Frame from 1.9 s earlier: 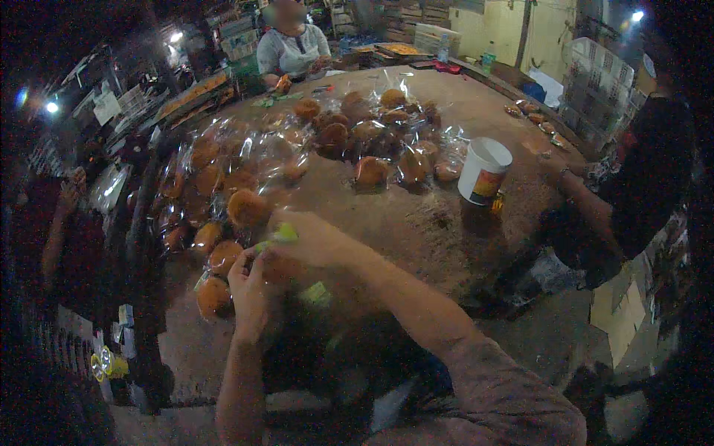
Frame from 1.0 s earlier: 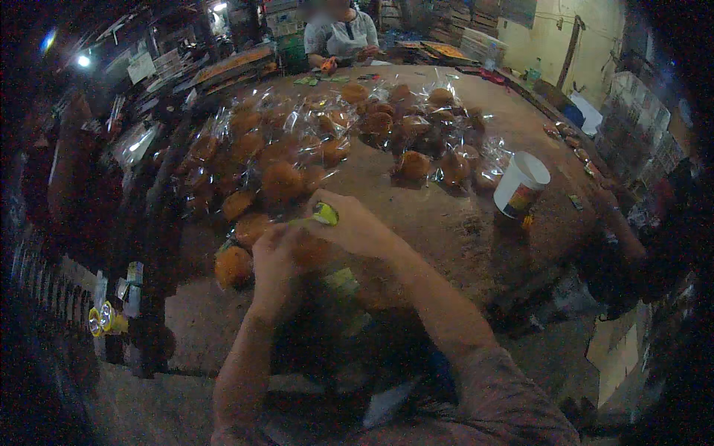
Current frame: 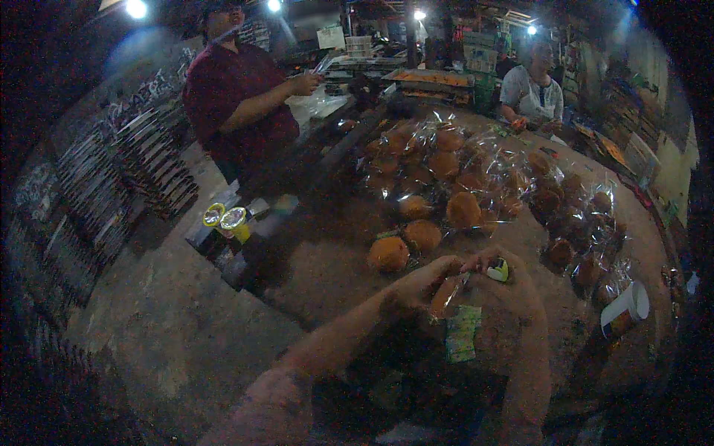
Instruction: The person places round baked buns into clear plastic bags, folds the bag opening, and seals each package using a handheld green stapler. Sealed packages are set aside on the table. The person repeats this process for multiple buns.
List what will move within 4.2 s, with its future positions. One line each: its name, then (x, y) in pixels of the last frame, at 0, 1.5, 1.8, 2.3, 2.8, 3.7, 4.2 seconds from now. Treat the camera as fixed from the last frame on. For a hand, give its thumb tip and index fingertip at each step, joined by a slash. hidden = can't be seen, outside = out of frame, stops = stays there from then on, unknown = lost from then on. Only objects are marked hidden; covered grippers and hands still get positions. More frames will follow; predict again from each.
green handheld stapler: (498, 270) (514, 250) (499, 255) (499, 256) (500, 258) (490, 249) (482, 252)
round bun in clear bag with green label: (446, 294) (475, 281) (468, 281) (467, 281) (473, 280) (453, 286) (461, 278)
left hand: (449, 318)/(468, 266) (474, 272)/(475, 262) (466, 260)/(464, 254) (467, 259)/(465, 255) (473, 273)/(474, 265) (453, 264)/(453, 257) (452, 259)/(453, 249)
right hand: (472, 279)/(478, 266) (508, 235)/(505, 237) (478, 260)/(488, 250) (481, 259)/(488, 250) (517, 236)/(501, 239) (465, 234)/(478, 235) (473, 258)/(483, 242)

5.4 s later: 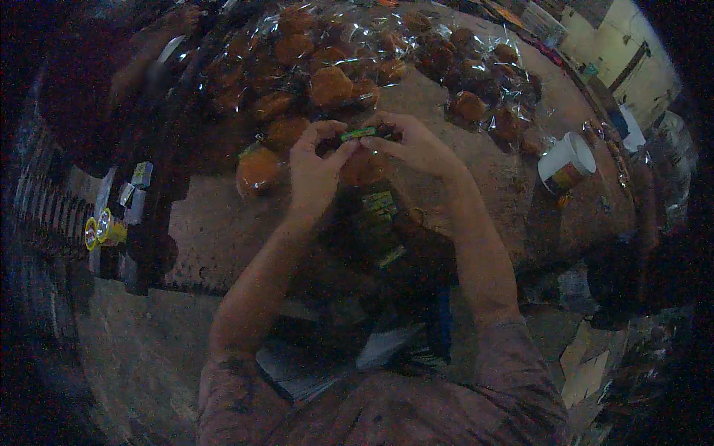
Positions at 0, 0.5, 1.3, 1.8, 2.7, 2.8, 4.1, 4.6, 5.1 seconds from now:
left hand: (350, 145)/(343, 131) (336, 143)/(328, 130) (305, 127)/(306, 125) (309, 129)/(312, 131) (322, 131)/(325, 155) (322, 134)/(325, 158) (187, 148)/(202, 132) (178, 158)/(202, 145) outside
right hand: (365, 145)/(362, 134) (354, 146)/(355, 132) (371, 108)/(380, 108) (368, 110)/(381, 121) (446, 81)/(430, 78) (447, 82)/(431, 80) (260, 186)/(274, 151) (462, 30)/(456, 40) (432, 95)/(433, 93)

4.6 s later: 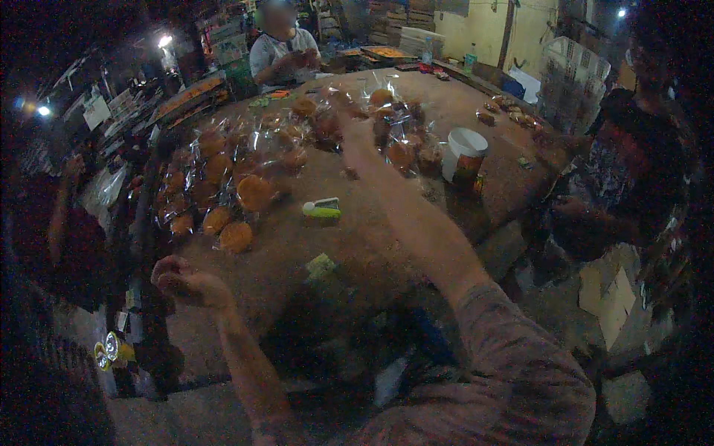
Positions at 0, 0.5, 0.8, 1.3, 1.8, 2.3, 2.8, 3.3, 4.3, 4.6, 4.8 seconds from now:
round bun in clear bag: (235, 236) (235, 236) (235, 236) (235, 236) (235, 236) (268, 210) (264, 221) (297, 231) (283, 240) (287, 246) (286, 247)
left hand: (165, 275)/(178, 263) outside outside outside outside (289, 213)/(248, 175) (269, 218)/(250, 198) (263, 219)/(271, 217) (254, 220)/(272, 210) (248, 220)/(271, 221) (251, 222)/(281, 223)
right hand: (331, 104)/(333, 112) (331, 165)/(334, 163) (320, 176)/(325, 173) (306, 190)/(311, 188) (267, 229)/(281, 240) (276, 186)/(273, 190) (273, 203)/(269, 185) (298, 173)/(298, 187) (296, 191)/(289, 200) (294, 194)/(292, 198) (291, 199)/(290, 204)

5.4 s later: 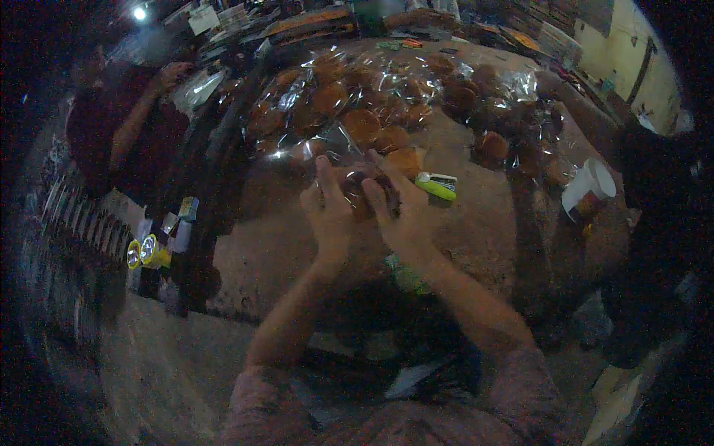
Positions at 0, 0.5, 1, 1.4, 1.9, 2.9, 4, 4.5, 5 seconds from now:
round bun in clear bag: (360, 195) (396, 204) (390, 189) (389, 200) (394, 195) (381, 186) (375, 178) (390, 178) (392, 192)
small green paper label: hidden hidden hidden hidden hidden hidden hidden (422, 290) (388, 158)
left hand: (324, 162)/(359, 182) (418, 207)/(356, 159) (375, 171)/(359, 136) (375, 172)/(378, 163) (382, 171)/(384, 166) (379, 173)/(378, 165) (358, 165)/(334, 152) (368, 167)/(346, 159) (379, 179)/(357, 175)
right hand: (370, 184)/(374, 166) (394, 166)/(385, 161) (386, 168)/(387, 158) (383, 173)/(380, 154) (388, 169)/(388, 158) (390, 166)/(388, 146) (421, 275)/(408, 253) (440, 297)/(428, 285) (403, 170)/(403, 158)

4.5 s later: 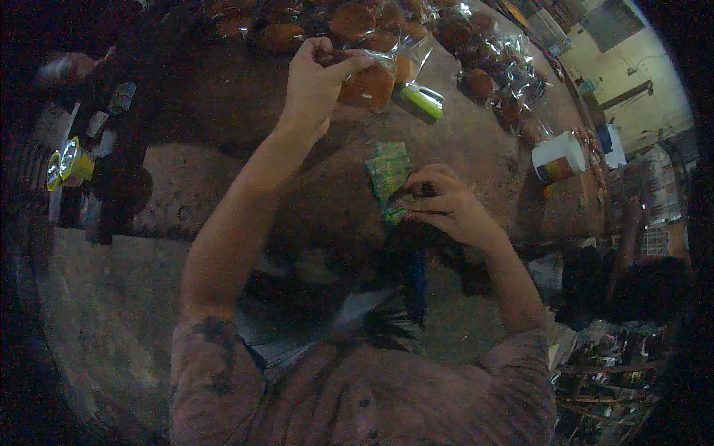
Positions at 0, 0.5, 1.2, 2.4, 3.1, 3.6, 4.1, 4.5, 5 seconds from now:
round bun in clear bag: (366, 86) (375, 97) (365, 102) (381, 114) (380, 107) (376, 108) (378, 110) (351, 102) (348, 94)
small green paper label: (397, 209) (391, 56) (368, 75) (383, 88) (384, 83) (381, 85) (384, 85) (349, 75) (346, 71)
left hand: (370, 58)/(339, 47) (377, 75)/(351, 65) (357, 80)/(345, 70) (369, 93)/(349, 92) (371, 90)/(349, 93) (366, 91)/(345, 95) (367, 90)/(346, 96) (338, 82)/(331, 81) (334, 75)/(313, 80)
right hand: (416, 219)/(405, 204) (407, 73)/(407, 62) (381, 84)/(380, 69) (491, 162)/(492, 146) (493, 155)/(493, 140) (498, 150)/(498, 137) (512, 154)/(512, 142) (538, 169)/(536, 158) (569, 140)/(569, 151)

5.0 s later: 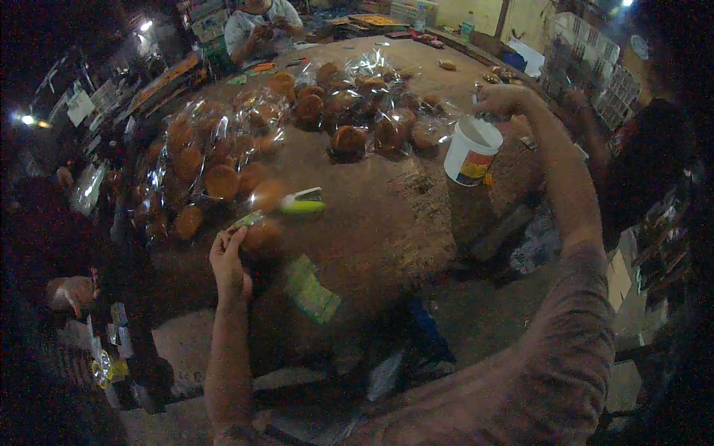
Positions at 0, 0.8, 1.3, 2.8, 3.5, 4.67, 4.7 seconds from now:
green handheld stapler: (302, 202) (302, 202) (302, 202) (302, 202) (304, 211) (268, 204) (272, 194)
round bun in clear bag: (261, 237) (310, 225) (321, 250) (265, 236) (252, 247) (262, 253) (262, 253)
small green paper label: (248, 221) (300, 201) hidden (253, 214) (244, 223) (252, 227) (252, 228)
left hand: (242, 230)/(231, 244) (296, 210)/(291, 211) (308, 214)/(303, 214) (248, 224)/(231, 244) (241, 233)/(224, 254) (251, 233)/(233, 251) (249, 233)/(231, 251)
right hand: (475, 111)/(485, 119) (100, 224)/(110, 206) (116, 265)/(115, 251) (315, 173)/(321, 170) (304, 209)/(305, 189) (254, 208)/(265, 199) (253, 197)/(265, 192)

